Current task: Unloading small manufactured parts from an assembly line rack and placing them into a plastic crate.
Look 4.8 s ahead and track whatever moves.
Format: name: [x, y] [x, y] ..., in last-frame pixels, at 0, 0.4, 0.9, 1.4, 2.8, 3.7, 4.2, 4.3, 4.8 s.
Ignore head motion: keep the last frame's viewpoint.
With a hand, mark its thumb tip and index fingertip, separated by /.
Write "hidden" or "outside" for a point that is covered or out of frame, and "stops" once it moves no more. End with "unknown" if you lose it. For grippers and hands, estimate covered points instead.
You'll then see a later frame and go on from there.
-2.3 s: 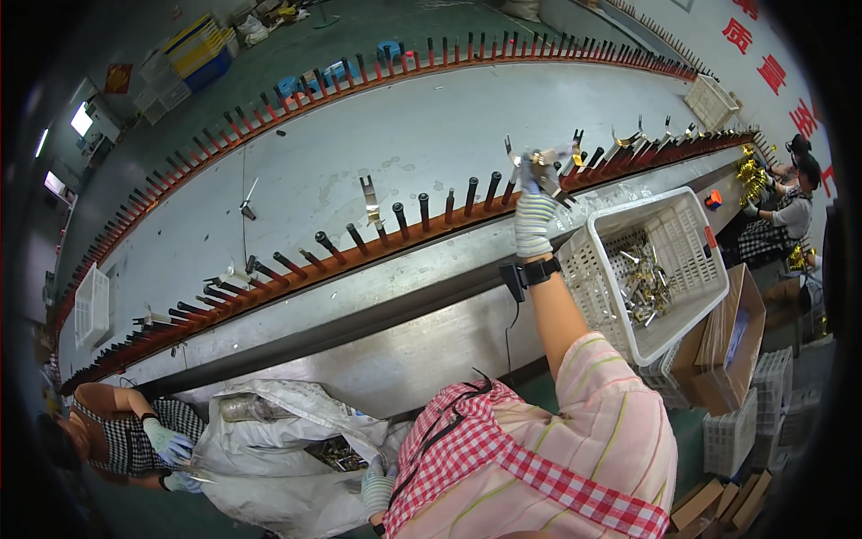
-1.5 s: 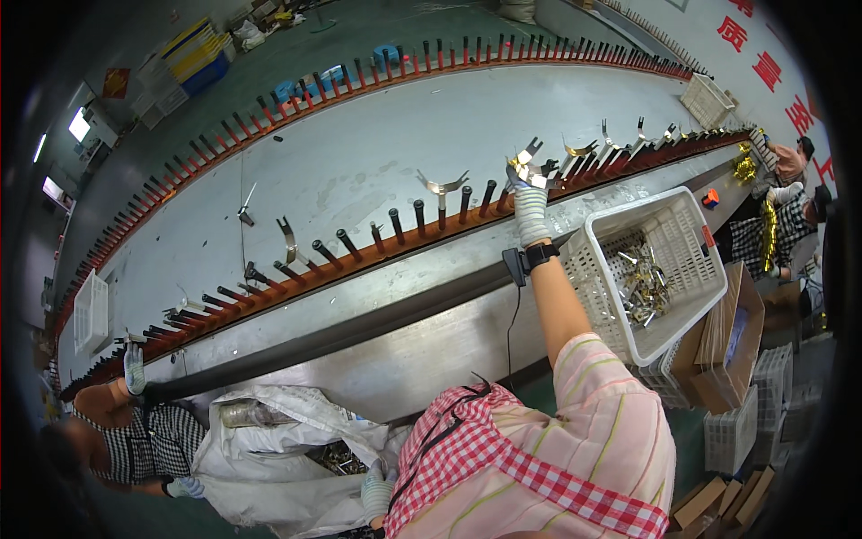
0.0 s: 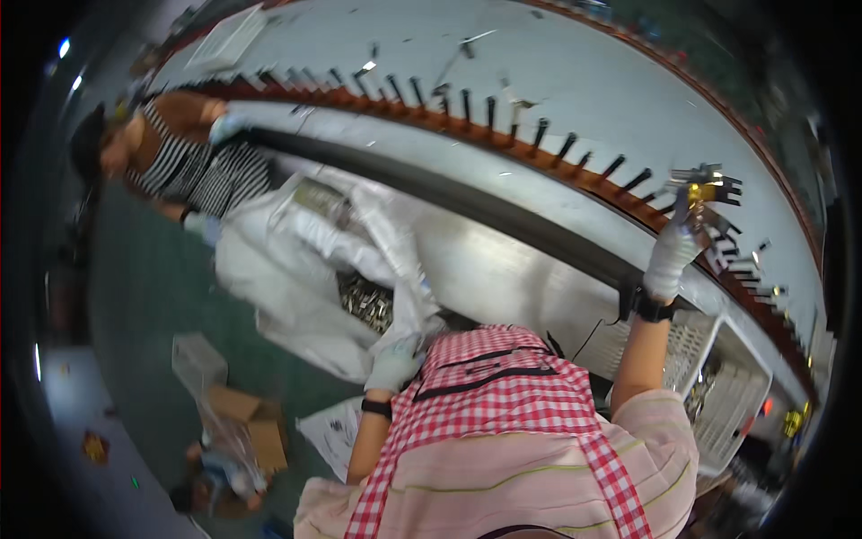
bunch of shiny forked metal parts: [704, 189] [334, 324] hidden hidden hidden hidden hidden hidden hidden
bunch of shiny forked metal parts: hidden hidden hidden [757, 256] [796, 285] [820, 323] [815, 310] [813, 308] hidden
white woven sack: [327, 276] [318, 290] [341, 293] [374, 300] [525, 349] [595, 369] [637, 382] [645, 386] [678, 396]
left hand: [418, 359]/[411, 341] [429, 374]/[418, 354] [434, 375]/[426, 356] [459, 380]/[449, 359] [583, 416]/[567, 399] [631, 424]/[617, 412] [660, 434]/[648, 419] [665, 435]/[654, 421] [688, 439]/[679, 427]
right hand: [679, 211]/[681, 208] [440, 337]/[423, 316] [625, 245]/[623, 236] [741, 261]/[746, 261] [791, 288]/[794, 285] [817, 320]/[818, 319] [812, 304]/[813, 303] [810, 298]/[811, 299] unknown

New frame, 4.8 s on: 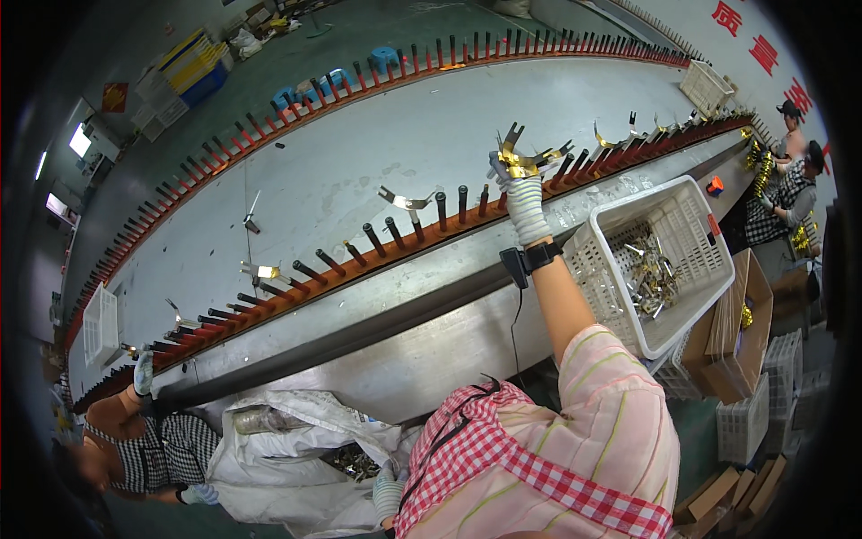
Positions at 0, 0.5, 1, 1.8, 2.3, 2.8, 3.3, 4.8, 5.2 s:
bunch of shiny forked metal parts: [517, 159] [608, 161] [586, 144] [666, 136] [650, 127] [675, 130] [600, 471] hidden hidden
bunch of shiny forked metal parts: hidden hidden hidden hidden hidden hidden hidden [685, 118] [725, 112]
white woven sack: [304, 458] [331, 445] [364, 445] [420, 421] [455, 418] [486, 476] [504, 488] [610, 420] [649, 382]
left hand: [404, 470]/[390, 463] [436, 456]/[419, 449] [472, 446]/[452, 442] [529, 424]/[508, 419] [566, 409]/[543, 405] [603, 422]/[580, 420] [620, 423]/[600, 425] [671, 385]/[652, 387] [694, 357]/[676, 360]
right hand: [497, 161]/[495, 158] [594, 157]/[599, 156] [575, 145]/[577, 140] [647, 132]/[650, 127] [637, 126]/[638, 124] [667, 136]/[670, 124] [655, 380]/[622, 381] [686, 130]/[684, 124] [721, 114]/[718, 111]

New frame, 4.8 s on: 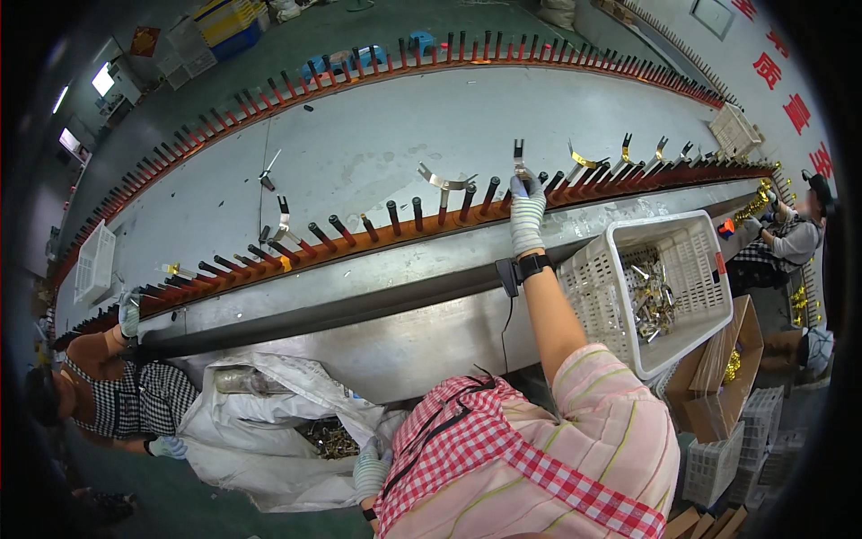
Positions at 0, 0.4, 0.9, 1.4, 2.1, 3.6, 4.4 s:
bunch of shiny forked metal parts: [520, 160] [584, 145] [630, 143] [626, 143] [700, 158] [726, 147] [734, 126]
white woven sack: [283, 431] [318, 428] [351, 428] [391, 417] hidden [568, 366] [632, 353]
left hand: [389, 451]/[375, 441] [431, 442]/[415, 433] [470, 433]/[453, 423] [513, 420]/[493, 412] unknown
right hand: [514, 177]/[518, 169] [565, 151]/[565, 146] [625, 157]/[625, 153] [614, 148]/[616, 144] [697, 152]/[696, 152] [724, 143]/[722, 142] [727, 139]/[727, 126]

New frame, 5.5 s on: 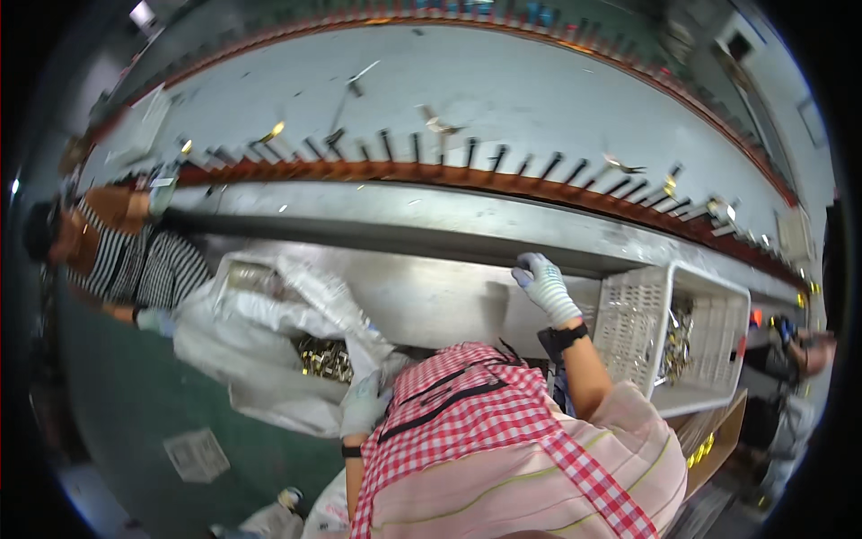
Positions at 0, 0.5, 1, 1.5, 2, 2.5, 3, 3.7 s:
bunch of shiny forked metal parts: hidden hidden hidden hidden [636, 138] [704, 171] [717, 163] [773, 210]
white woven sack: [280, 344] [281, 334] [298, 343] [316, 300] stops
left hand: [390, 390]/[378, 373] [405, 387]/[398, 375] [448, 384]/[438, 376] [570, 324]/[565, 295] [642, 162]/[635, 151] [715, 180]/[708, 173] [722, 179]/[713, 170] [776, 224]/[776, 211]
right hand: [517, 271]/[524, 260] [639, 263]/[665, 252] [710, 290]/[713, 297] [731, 276]/[732, 286] [745, 268]/[745, 278] [760, 268]/[759, 278] [774, 266]/[773, 275] [789, 265]/[785, 273]

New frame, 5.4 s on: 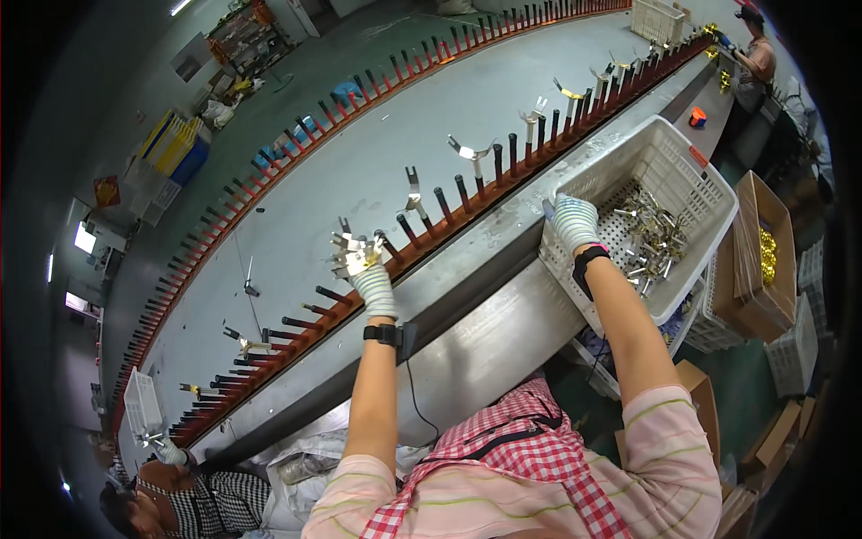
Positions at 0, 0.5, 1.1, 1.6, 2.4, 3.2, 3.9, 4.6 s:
bunch of shiny forked metal parts: [356, 252] [411, 225] [385, 226] [462, 182] [436, 305] hidden hidden hidden
bunch of shiny forked metal parts: hidden hidden hidden hidden hidden hidden [387, 218] [367, 232]
left hand: [378, 248]/[366, 244] [440, 225]/[432, 213] [403, 226]/[397, 219] [492, 181]/[491, 175] [458, 319]/[461, 296] [383, 459]/[368, 457] [408, 237]/[389, 225] [380, 225]/[371, 226]
right hand: [548, 203]/[563, 207] [553, 200]/[568, 203] [553, 196]/[568, 202] [562, 191]/[577, 197] [569, 198]/[573, 198] [579, 193]/[591, 196] [583, 184]/[595, 187] [616, 152]/[625, 158]

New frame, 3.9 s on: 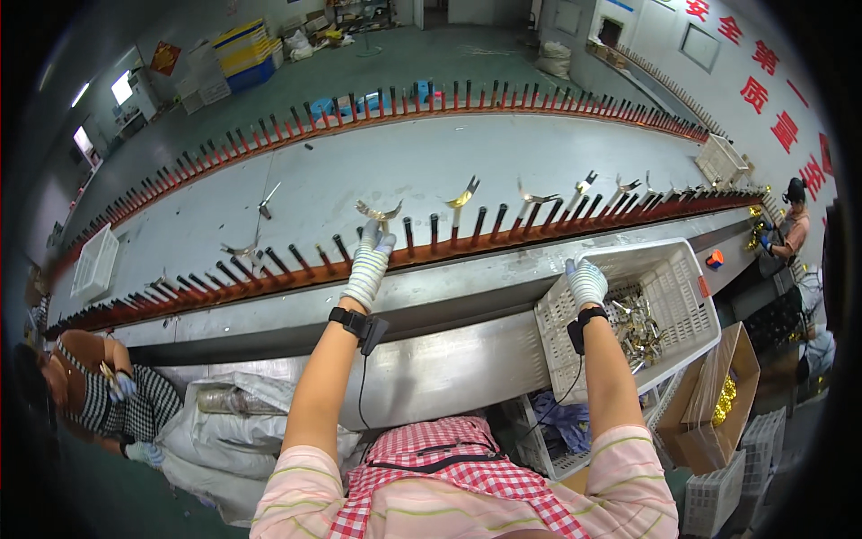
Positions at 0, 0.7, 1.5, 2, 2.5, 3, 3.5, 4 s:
bunch of shiny forked metal parts: [379, 213] [357, 218] [497, 188] [495, 173] [559, 176] [582, 163] [642, 193] [653, 172]
left hand: [389, 237]/[379, 221] [371, 217]/[363, 215] [498, 198]/[495, 192] [518, 188]/[513, 175] [566, 187]/[558, 179] [601, 170]/[587, 162] [652, 203]/[646, 192] [660, 183]/[653, 169]
right hand: [571, 259]/[583, 267] [617, 243]/[624, 252] [650, 232]/[652, 240] [673, 237]/[676, 242] [683, 232]/[687, 240] [719, 229]/[718, 239] [710, 226]/[711, 236] [720, 220]/[720, 230]

